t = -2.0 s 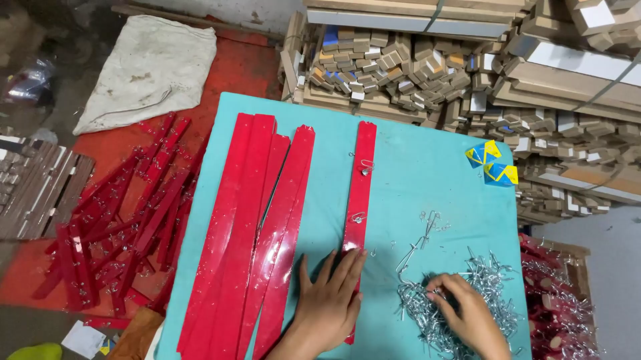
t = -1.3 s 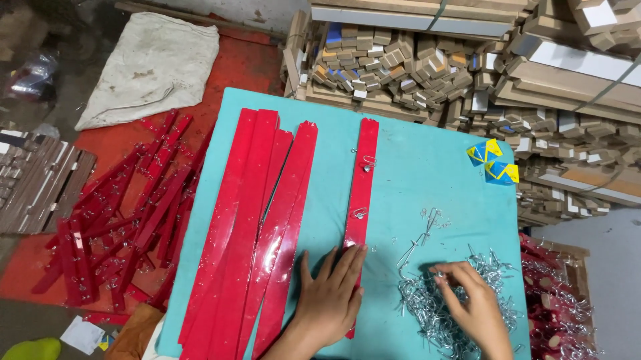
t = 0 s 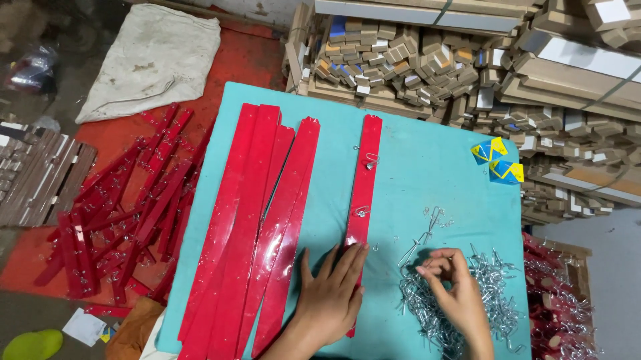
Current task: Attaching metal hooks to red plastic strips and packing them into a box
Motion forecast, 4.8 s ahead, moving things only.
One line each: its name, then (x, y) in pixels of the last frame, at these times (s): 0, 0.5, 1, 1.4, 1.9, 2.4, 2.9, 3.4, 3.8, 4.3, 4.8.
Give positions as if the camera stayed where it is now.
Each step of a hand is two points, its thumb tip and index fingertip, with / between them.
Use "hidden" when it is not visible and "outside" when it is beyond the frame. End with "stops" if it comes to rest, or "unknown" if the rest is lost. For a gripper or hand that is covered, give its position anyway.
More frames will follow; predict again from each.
metal hook: (423, 266) (387, 261) (379, 279) (383, 283) (378, 269) (396, 214) (390, 148) (382, 127) (382, 125) (381, 121) (385, 118)
left hand: (361, 286)/(365, 246) (370, 289)/(369, 250) (380, 282)/(376, 270) (372, 276)/(367, 284) (369, 279)/(370, 253) (387, 297)/(372, 250) (384, 291)/(377, 249) (380, 294)/(376, 254) (378, 293)/(376, 257) (380, 295)/(378, 262) (377, 290)/(375, 260)
right hand: (421, 273)/(429, 256) (393, 266)/(388, 262) (384, 279)/(380, 273) (385, 292)/(383, 276) (388, 274)/(387, 268) (404, 219)/(400, 216) (391, 149)/(390, 149) (391, 126)/(386, 126) (396, 128)/(384, 127) (393, 122)/(386, 125) (385, 115)/(385, 120)

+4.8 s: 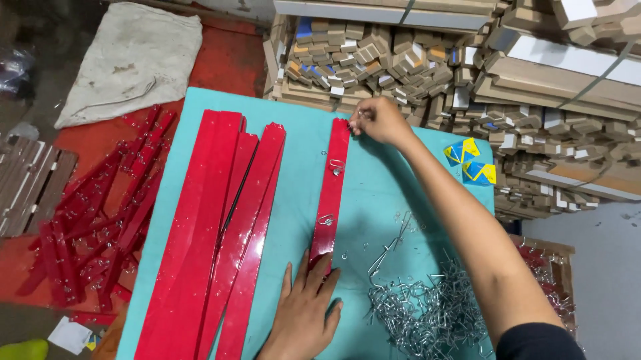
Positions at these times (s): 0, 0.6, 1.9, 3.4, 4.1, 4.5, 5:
red strip with hooks: (324, 232) (325, 232) (338, 229) (459, 283) outside outside outside
metal hook: (353, 124) (354, 129) (348, 123) (625, 270) outside hidden hidden
left hand: (340, 303)/(339, 271) (341, 304)/(340, 272) (345, 264)/(309, 229) (372, 326)/(388, 271) outside outside/(539, 351) outside
right hand: (353, 121)/(353, 126) (360, 126)/(357, 127) (350, 126)/(348, 127) (621, 235)/(608, 265) outside (588, 356)/(576, 351) outside/(611, 359)

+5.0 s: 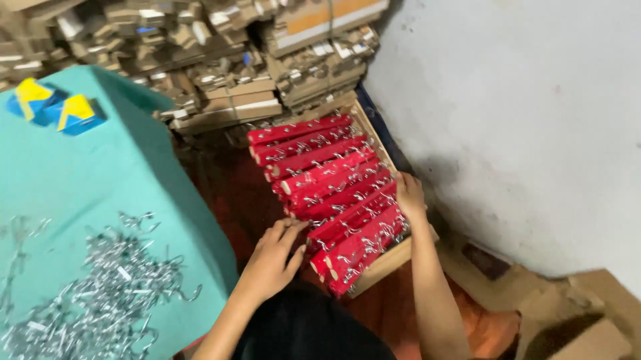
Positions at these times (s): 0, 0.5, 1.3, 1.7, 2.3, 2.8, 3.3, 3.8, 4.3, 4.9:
left hand: (304, 248)/(307, 223) (87, 335)/(97, 307) outside outside outside outside outside outside outside outside
right hand: (401, 173)/(397, 174) (246, 247)/(246, 230) outside outside outside outside outside outside outside outside

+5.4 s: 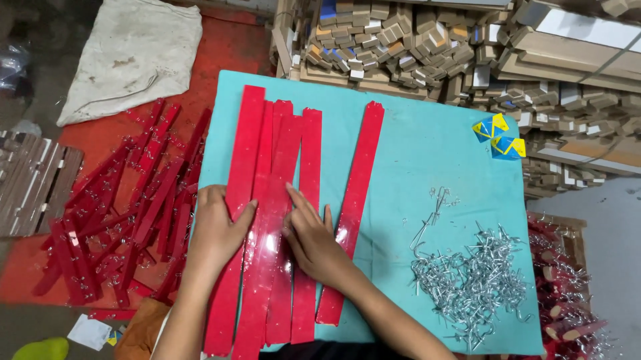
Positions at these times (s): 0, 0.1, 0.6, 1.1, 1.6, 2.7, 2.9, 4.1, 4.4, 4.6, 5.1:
red plastic strip: (353, 210) (353, 210) (353, 210) (353, 210) (353, 210) (365, 210) (369, 213) (362, 222) (361, 216) (359, 210) (364, 203)
red plastic strip: (307, 222) (307, 222) (307, 222) (307, 222) (307, 222) (298, 213) (294, 210) stops
red plastic strip: (236, 214) (228, 217) (233, 219) (237, 217) (240, 212) (224, 201) stops
red plastic strip: (256, 220) (256, 220) (256, 220) (260, 217) (263, 215) (248, 205) stops
red plastic strip: (269, 232) (272, 231) (280, 233) (333, 211) (330, 216) (320, 213) stops
red plastic strip: (279, 220) (279, 220) (279, 220) (282, 218) (286, 215) (275, 210) (271, 206) stops
small metal screw eye: hidden hidden hidden hidden hidden hidden hidden (387, 198) (383, 142) (372, 139) (372, 136)
left hand: (255, 205)/(231, 195) (247, 207)/(219, 200) (259, 223)/(240, 190) (302, 243)/(276, 191) (304, 245)/(287, 187) (337, 267)/(321, 213) (338, 265)/(322, 212) (380, 200)/(357, 150) (374, 188)/(359, 150) (366, 184)/(358, 159) (365, 188)/(365, 163)
right hand: (283, 229)/(285, 232) (275, 236)/(277, 235) (270, 241)/(268, 233) (309, 193)/(309, 192) (310, 197)/(311, 197) (352, 226)/(345, 223) (357, 224)/(352, 227) (408, 201)/(402, 204) (391, 140)/(389, 141) (373, 140)/(374, 139) (374, 135)/(376, 133)

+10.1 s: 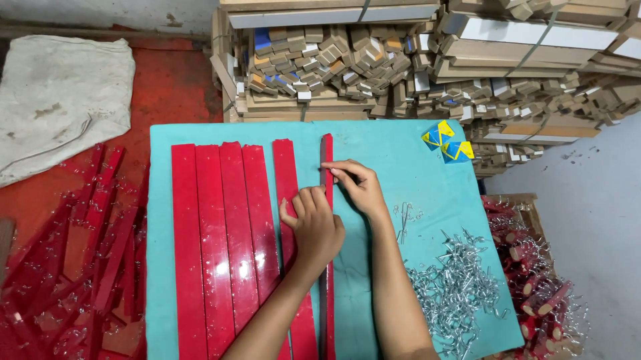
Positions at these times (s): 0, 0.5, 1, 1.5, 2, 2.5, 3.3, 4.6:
red plastic strip: (327, 243) (328, 242) (328, 242) (328, 243) (322, 243) (329, 241) (328, 229) (330, 228)
small metal screw eye: hidden hidden hidden hidden hidden (401, 210) (380, 242) (329, 297)
left hand: (325, 221)/(324, 192) (326, 222)/(324, 194) (326, 221)/(325, 193) (325, 221)/(324, 192) (325, 197)/(316, 176) (341, 224)/(323, 171) (334, 206)/(337, 181) (334, 211)/(338, 182)
right hand: (333, 169)/(326, 161) (329, 168)/(332, 173) (329, 170)/(329, 169) (344, 162)/(333, 164) (397, 192)/(395, 181) (402, 215)/(404, 203) (385, 245)/(377, 235) (327, 303)/(333, 300)

